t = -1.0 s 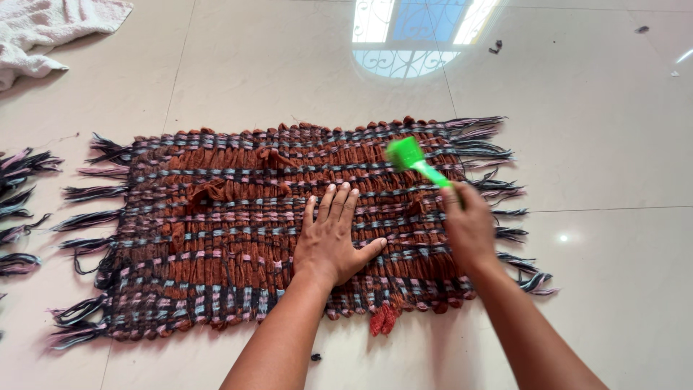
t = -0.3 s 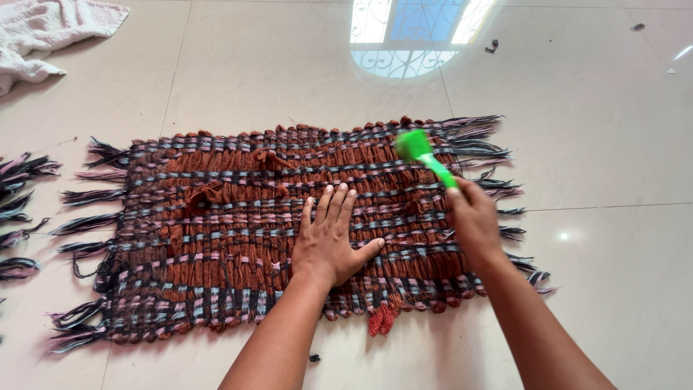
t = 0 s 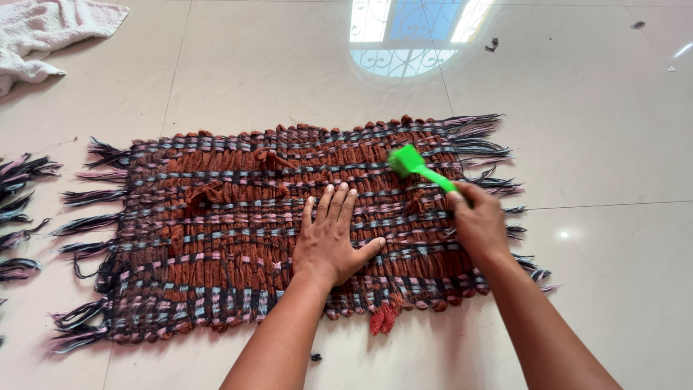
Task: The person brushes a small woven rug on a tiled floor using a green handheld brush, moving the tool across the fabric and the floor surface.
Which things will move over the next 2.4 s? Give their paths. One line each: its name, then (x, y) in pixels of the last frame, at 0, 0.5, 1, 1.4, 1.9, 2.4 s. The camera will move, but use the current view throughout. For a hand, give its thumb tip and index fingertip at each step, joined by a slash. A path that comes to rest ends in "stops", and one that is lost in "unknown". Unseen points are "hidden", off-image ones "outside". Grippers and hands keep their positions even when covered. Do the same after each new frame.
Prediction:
green handheld brush: (418, 168) (404, 159) (469, 139) (419, 172) (463, 153) (477, 169)
right hand: (452, 195)/(450, 187) (433, 186)/(428, 178) (481, 168)/(482, 161) (447, 199)/(446, 190) (483, 193)/(480, 183) (501, 198)/(501, 191)

